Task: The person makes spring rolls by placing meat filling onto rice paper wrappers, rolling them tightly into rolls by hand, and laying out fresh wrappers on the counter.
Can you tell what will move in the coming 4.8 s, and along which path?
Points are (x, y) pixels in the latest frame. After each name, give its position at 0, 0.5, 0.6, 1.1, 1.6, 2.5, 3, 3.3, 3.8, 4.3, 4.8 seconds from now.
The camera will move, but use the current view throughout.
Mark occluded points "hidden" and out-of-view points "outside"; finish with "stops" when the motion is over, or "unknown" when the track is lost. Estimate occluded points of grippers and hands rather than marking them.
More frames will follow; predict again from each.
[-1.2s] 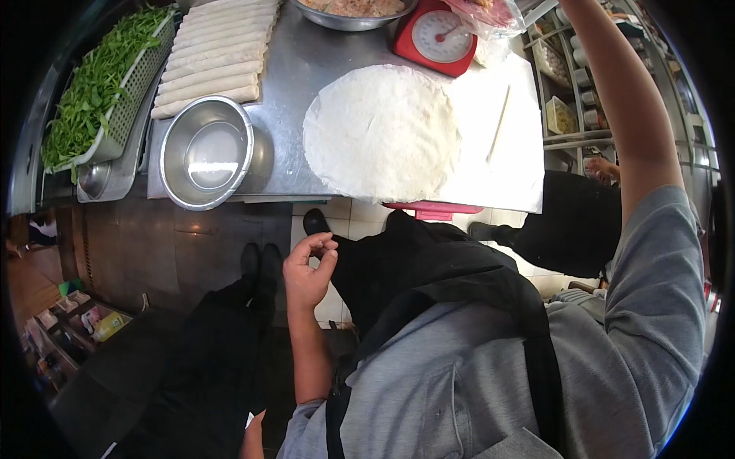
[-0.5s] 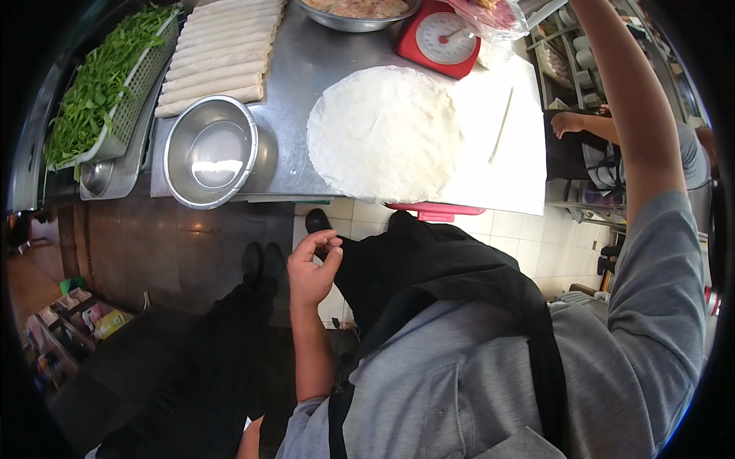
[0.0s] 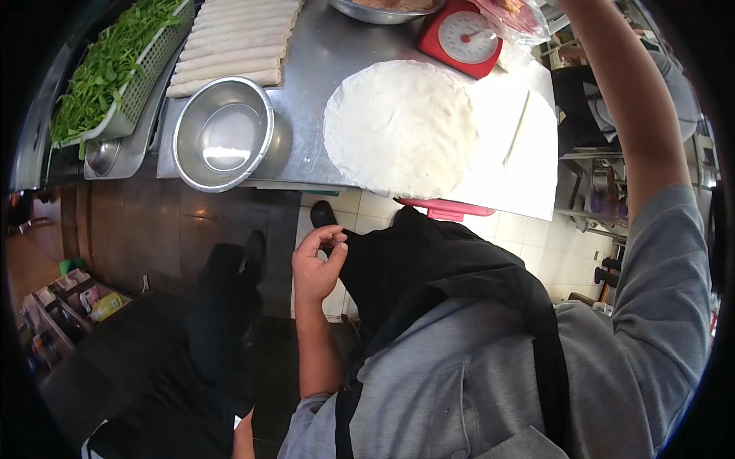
portion of meat filling: (511, 6) (511, 6) (511, 6) outside (529, 72) (421, 142) (400, 141) (409, 140) (440, 143) (453, 147) (445, 147)

